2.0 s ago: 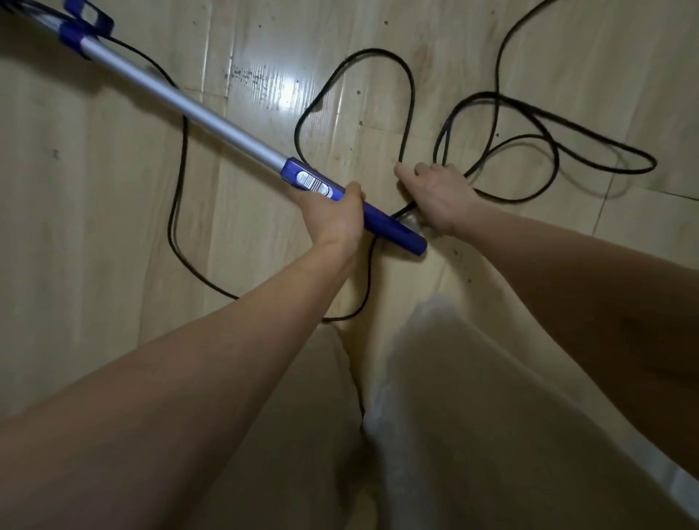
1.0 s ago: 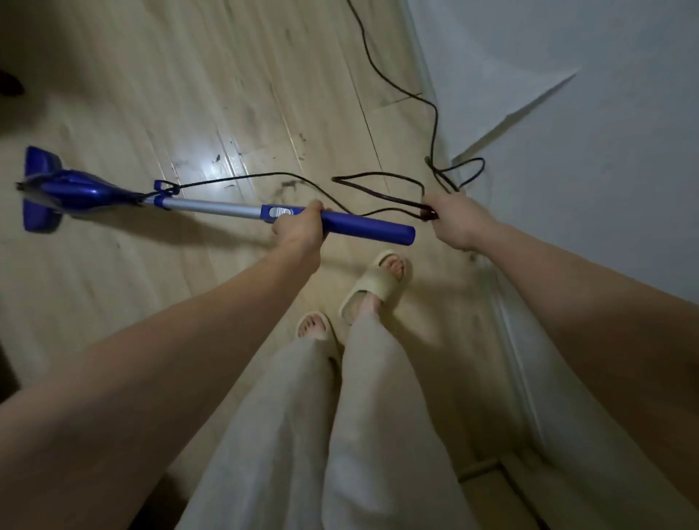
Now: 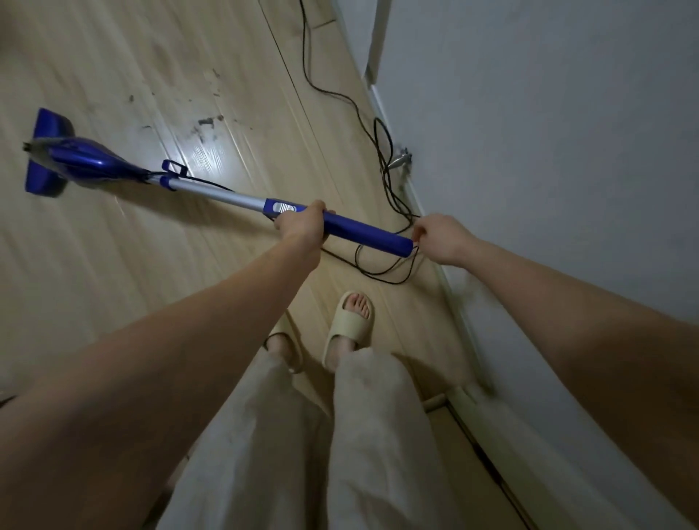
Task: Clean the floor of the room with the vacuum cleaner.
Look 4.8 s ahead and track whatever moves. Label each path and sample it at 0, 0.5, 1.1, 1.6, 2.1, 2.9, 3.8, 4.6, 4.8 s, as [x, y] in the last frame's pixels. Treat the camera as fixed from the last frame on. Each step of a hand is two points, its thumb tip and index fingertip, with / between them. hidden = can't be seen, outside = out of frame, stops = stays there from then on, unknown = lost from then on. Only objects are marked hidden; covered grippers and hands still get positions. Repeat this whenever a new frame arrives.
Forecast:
blue stick vacuum cleaner: [197, 188] [84, 200] outside outside outside outside outside hidden hidden
left hand: [323, 207]/[305, 211] [256, 225]/[251, 227] outside outside outside outside outside unknown
right hand: [425, 239]/[415, 239] [304, 302]/[320, 275] outside unknown

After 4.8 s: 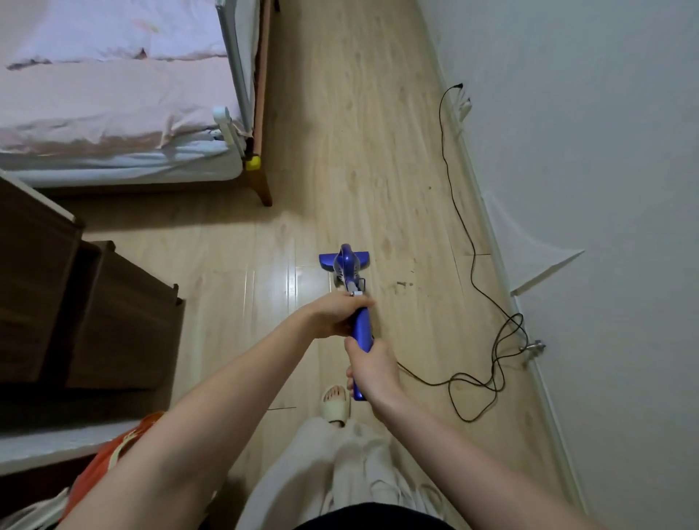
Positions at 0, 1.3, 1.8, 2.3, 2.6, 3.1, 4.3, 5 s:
blue stick vacuum cleaner: [352, 284] [395, 364] [409, 415] [392, 357] [388, 286] [389, 233] [415, 478] [437, 481]
left hand: [375, 301]/[372, 310] [436, 386]/[430, 382] [432, 435]/[427, 433] [407, 376]/[404, 381] [403, 315]/[400, 314] [403, 263]/[401, 262] [431, 509]/[429, 514] [464, 508]/[460, 515]
right hand: [350, 340]/[353, 351] [435, 453]/[439, 448] [408, 513]/[418, 503] [389, 443]/[396, 422] [389, 364]/[394, 348] [387, 303]/[395, 291] outside outside

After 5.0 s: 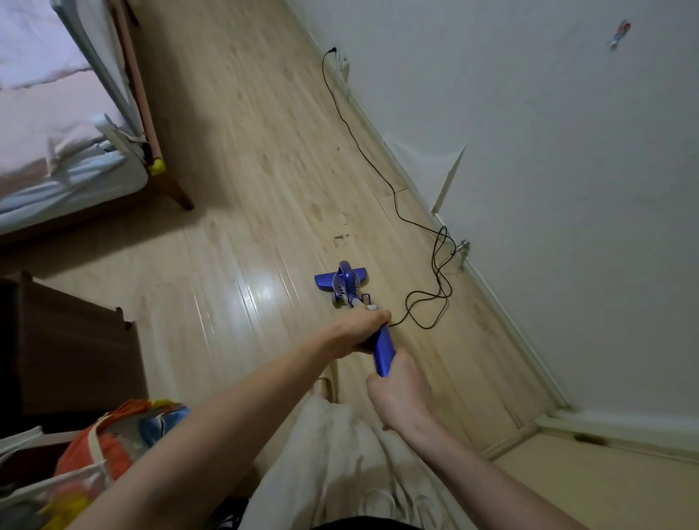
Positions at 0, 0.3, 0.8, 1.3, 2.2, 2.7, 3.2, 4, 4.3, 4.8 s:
blue stick vacuum cleaner: [356, 302] [349, 271] [335, 202] [304, 152] [310, 140] [319, 172] [358, 230] [309, 154] [297, 134] [309, 146]
left hand: [386, 319]/[384, 323] [371, 296]/[370, 297] [359, 229]/[358, 229] [317, 176]/[318, 178] [325, 158]/[325, 160] [341, 186]/[339, 190] [399, 241]/[392, 248] [337, 171]/[335, 174] [324, 156]/[321, 155] [341, 162]/[338, 165]
right hand: [377, 374]/[383, 357] [360, 342]/[368, 325] [356, 264]/[362, 247] [319, 202]/[325, 181] [314, 188]/[323, 180] [326, 218]/[331, 206] [409, 273]/[402, 264] [341, 196]/[339, 187] [326, 179]/[325, 172] [343, 188]/[347, 175]

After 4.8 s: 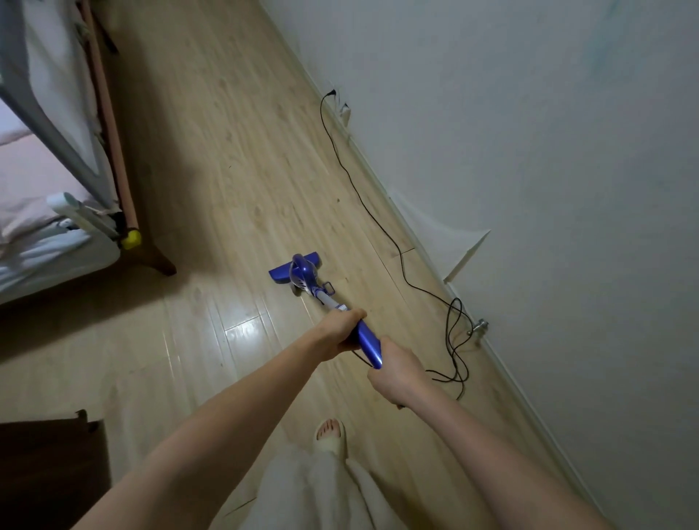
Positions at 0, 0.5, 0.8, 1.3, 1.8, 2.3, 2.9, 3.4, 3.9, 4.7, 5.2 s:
blue stick vacuum cleaner: [324, 298] [399, 454] [440, 516] [411, 412] [383, 296] [384, 252] [460, 325] [467, 308] [411, 219] [465, 258] [574, 341]
left hand: [365, 316]/[362, 321] [458, 456]/[454, 465] outside [439, 443]/[434, 447] [409, 321]/[404, 325] [405, 279]/[403, 282] [472, 342]/[464, 347] [483, 324]/[475, 331] [430, 238]/[426, 242] [492, 272]/[490, 278] [606, 328]/[603, 341]
right hand: [373, 371]/[374, 339] outside/[477, 514] outside outside/[440, 489] [406, 380]/[410, 361] [404, 328]/[410, 304] [500, 401]/[491, 373] [509, 385]/[502, 355] [441, 279]/[440, 258] [515, 320]/[506, 295] [673, 390]/[648, 367]

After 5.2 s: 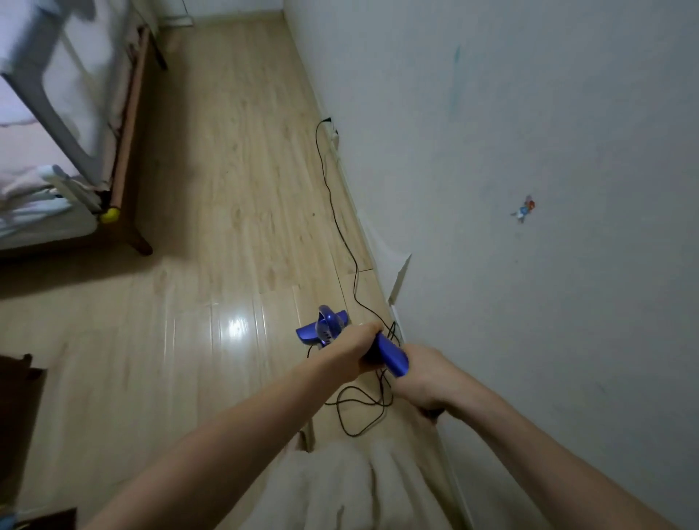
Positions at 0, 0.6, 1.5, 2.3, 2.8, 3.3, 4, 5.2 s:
blue stick vacuum cleaner: [337, 330] [330, 287] [239, 229] [246, 319] [193, 259] [140, 215] [153, 164] [97, 129]
left hand: [385, 329]/[376, 339] [376, 282]/[370, 292] [257, 242]/[257, 247] [295, 301]/[290, 311] [232, 262]/[230, 270] [176, 222]/[176, 229] [184, 171]/[182, 177] [124, 144]/[123, 145]
right hand: [397, 385]/[391, 364] [391, 321]/[386, 306] [246, 279]/[251, 266] [311, 344]/[306, 330] [236, 297]/[238, 290] [175, 249]/[177, 245] [194, 185]/[195, 186] [117, 158]/[120, 157]

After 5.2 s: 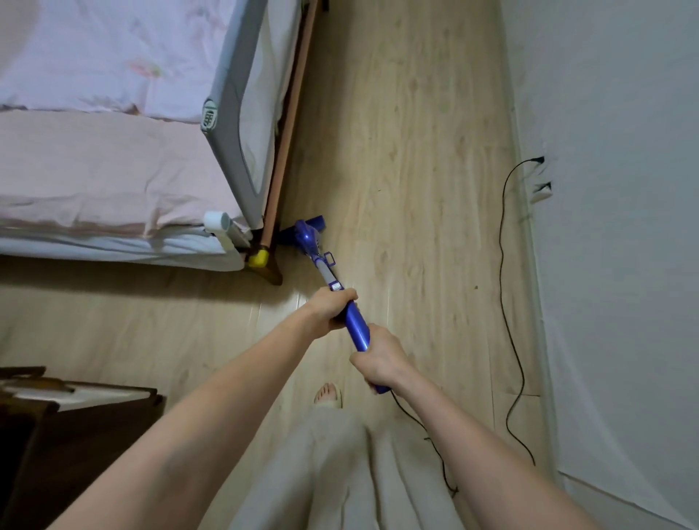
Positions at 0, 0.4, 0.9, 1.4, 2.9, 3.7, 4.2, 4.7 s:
blue stick vacuum cleaner: [327, 272] [333, 321] [375, 474] [309, 443] [439, 509] [369, 333] [330, 242] [343, 294]
left hand: [355, 298]/[353, 299] [356, 333]/[355, 339] [422, 446]/[416, 450] [343, 439]/[338, 439] [504, 488]/[500, 507] [396, 354]/[391, 360] [365, 260]/[353, 270] [387, 310]/[380, 314]
right hand: [358, 359]/[357, 344] [363, 408]/[360, 391] outside outside/[367, 523] outside [391, 424]/[396, 406] [347, 319]/[352, 308] [381, 372]/[383, 361]

